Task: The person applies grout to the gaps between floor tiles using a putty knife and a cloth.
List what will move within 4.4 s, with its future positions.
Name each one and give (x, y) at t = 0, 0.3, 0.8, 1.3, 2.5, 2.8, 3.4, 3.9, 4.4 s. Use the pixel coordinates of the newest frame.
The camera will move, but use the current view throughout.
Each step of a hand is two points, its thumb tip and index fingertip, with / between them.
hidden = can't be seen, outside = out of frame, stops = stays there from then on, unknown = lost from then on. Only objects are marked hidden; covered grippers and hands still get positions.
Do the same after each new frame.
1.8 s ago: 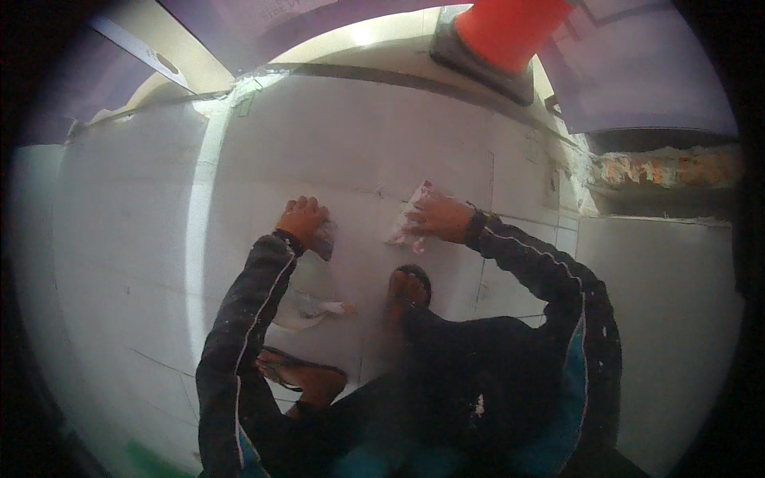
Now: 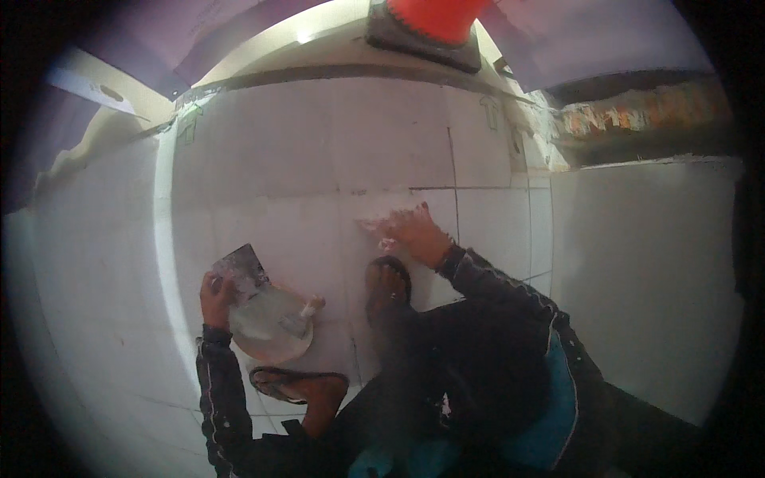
small metal putty scraper: (241, 270) (262, 260) (258, 258) (255, 258) (252, 258) (253, 259) (256, 258) (252, 261) (258, 257)
wide pink plastic grout spreader: (392, 227) (368, 190) (444, 197) (447, 203) (463, 196) (396, 184) (437, 221) (401, 186) (417, 208)
left hand: (229, 277)/(226, 272) (244, 260)/(238, 253) (243, 260)/(240, 254) stops
right hand: (393, 236)/(375, 221) (382, 197)/(364, 202) (450, 208)/(436, 195) (452, 219)/(442, 200) (459, 218)/(451, 194) (397, 204)/(391, 182) (436, 231)/(426, 212) (400, 200)/(398, 178) (400, 222)/(398, 200)

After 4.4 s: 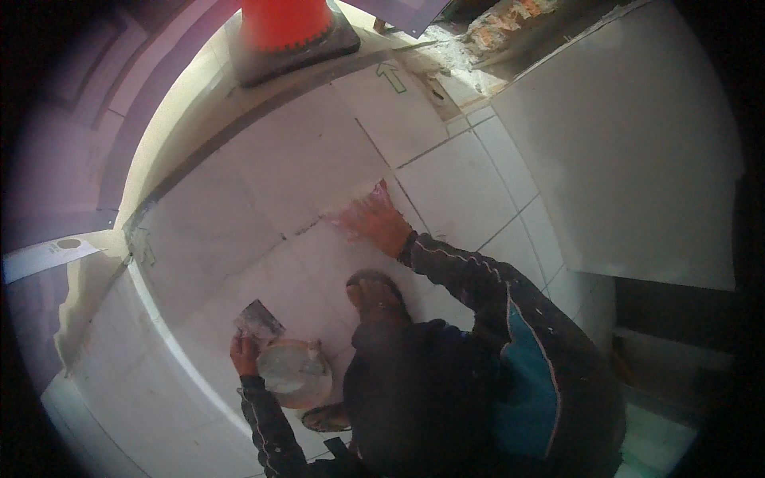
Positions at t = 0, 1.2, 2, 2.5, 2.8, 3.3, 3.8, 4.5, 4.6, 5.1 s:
small metal putty scraper: (259, 323) (258, 328) (233, 312) (208, 311) (212, 333) (254, 339) (268, 352) (260, 337) (284, 336) (310, 327)
wide pink plastic grout spreader: (362, 212) (365, 147) (306, 200) (247, 326) (251, 299) (255, 213) (252, 282) (299, 245) (293, 222) (292, 252)
left hand: (244, 335)/(244, 330) (244, 338)/(245, 333) (220, 329)/(224, 313) (224, 341)/(213, 303) (230, 359)/(212, 319) (236, 353)/(243, 323) (249, 348)/(257, 333) (231, 342)/(244, 328) (259, 339)/(266, 327) (290, 343)/(287, 326)
right hand: (354, 233)/(339, 215) (368, 163)/(359, 146) (324, 206)/(314, 193) (292, 343)/(262, 353) (292, 307)/(256, 315) (266, 194)/(258, 178) (237, 266)/(229, 242) (269, 246)/(256, 237) (266, 236)/(249, 239) (261, 221)/(247, 239)

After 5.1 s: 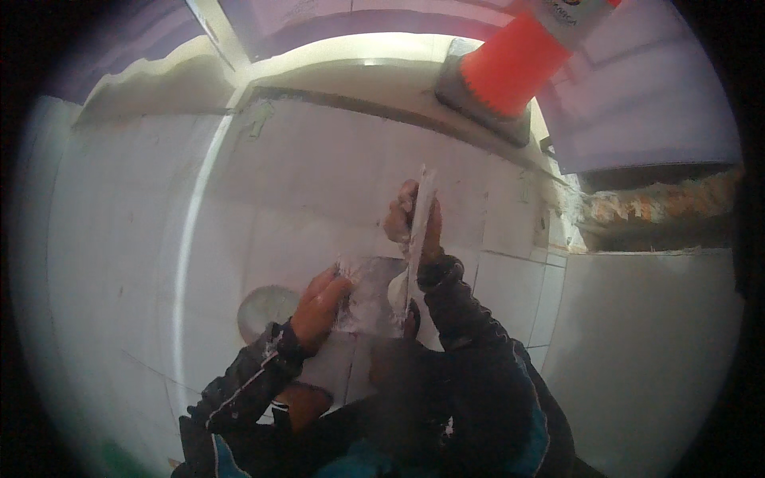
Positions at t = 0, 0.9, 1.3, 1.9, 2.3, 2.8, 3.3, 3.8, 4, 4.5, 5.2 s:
small metal putty scraper: (372, 295) (295, 216) (307, 225) (354, 251) (413, 237) (515, 181) (482, 155) (488, 159) (489, 152) (481, 183) (489, 170)
wide pink plastic grout spreader: (418, 233) (290, 319) (290, 328) (296, 330) stops
left hand: (344, 292)/(352, 278) (267, 233)/(272, 212) (286, 239)/(289, 217) (337, 268)/(338, 263) (343, 286)/(344, 279) (184, 301)/(187, 290) (168, 389)/(167, 381) (179, 384)/(181, 378) (177, 387)/(180, 381) (175, 375)/(182, 372) (170, 377)/(175, 368)
right hand: (423, 194)/(390, 194) (315, 328)/(311, 305) (322, 335)/(330, 326) (334, 294)/(330, 270) (411, 258)/(402, 257) (502, 190)/(503, 193) (489, 168)/(488, 161) (497, 170)/(495, 167) (497, 160)/(493, 156) (497, 195)/(490, 187) (498, 182)/(489, 172)

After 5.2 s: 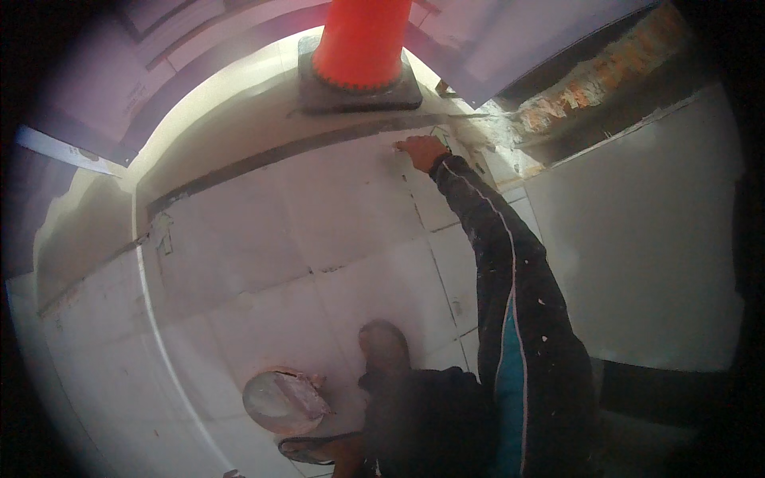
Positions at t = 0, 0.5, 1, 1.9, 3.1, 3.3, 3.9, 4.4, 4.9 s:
small metal putty scraper: (398, 147) (425, 178) (382, 126) (417, 183) (379, 139) (382, 130) (390, 130) (403, 176) (426, 213)
left hand: outside/(239, 471) outside/(244, 476) (234, 477)/(234, 470) (237, 472)/(238, 464) outside outside outside outside/(236, 477) (228, 477)/(228, 470)
right hand: (414, 154)/(400, 149) (436, 182)/(417, 175) (395, 129)/(379, 123) (429, 192)/(412, 185) (398, 139)/(380, 137) (397, 133)/(382, 130) (407, 135)/(389, 131) (420, 179)/(405, 175) (440, 216)/(426, 211)

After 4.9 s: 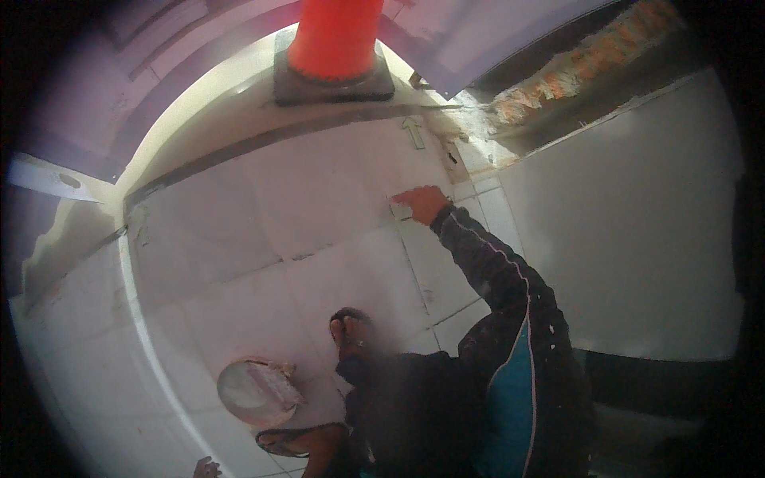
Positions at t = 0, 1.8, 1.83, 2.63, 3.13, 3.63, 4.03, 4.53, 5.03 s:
small metal putty scraper: (397, 204) (412, 204) (411, 212) (389, 180) (407, 214) (363, 130) (362, 127) (387, 199) (428, 207)
left hand: (210, 464)/(210, 457) (208, 455)/(203, 449) (206, 455)/(202, 449) (207, 460)/(205, 453) (209, 459)/(205, 452) (216, 471)/(218, 466) (221, 476)/(224, 472) (208, 447)/(206, 442) (204, 454)/(202, 447)
right hand: (412, 207)/(397, 203) (422, 202)/(401, 208) (424, 200)/(402, 204) (406, 187)/(387, 179) (422, 214)/(402, 212) (378, 137)/(360, 130) (375, 133)/(358, 127) (403, 202)/(386, 197) (436, 215)/(432, 199)

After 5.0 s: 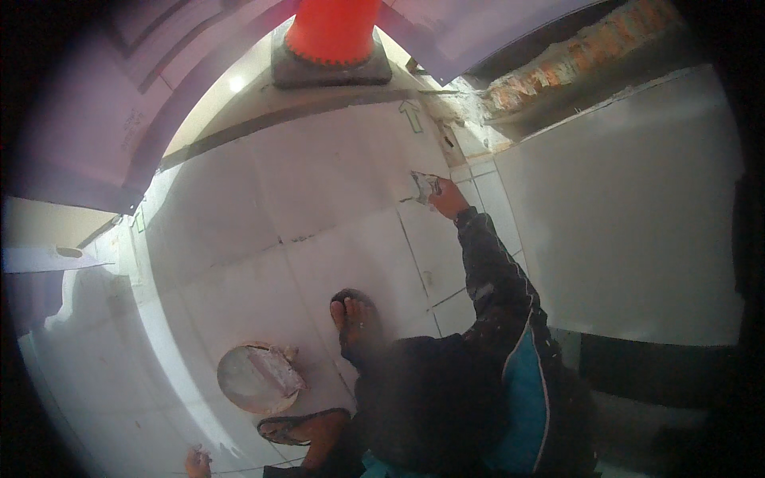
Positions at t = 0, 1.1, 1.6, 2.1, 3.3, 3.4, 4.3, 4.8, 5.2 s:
small metal putty scraper: (422, 188) (355, 133) (372, 166) (379, 153) (353, 121) (360, 139) (430, 203) (384, 220) (400, 201)
left hand: (205, 452)/(202, 445) (219, 461)/(216, 453) (220, 460)/(216, 454) (204, 450)/(201, 444) (219, 467)/(215, 464) (217, 462)/(214, 458) (196, 445)/(194, 436) stops
right hand: (430, 195)/(426, 180) (372, 137)/(354, 130) (389, 172)/(367, 165) (394, 163)/(375, 153) (372, 127)/(353, 123) (380, 144)/(360, 138) (433, 222)/(432, 200) (384, 240)/(373, 223) (407, 213)/(401, 191)

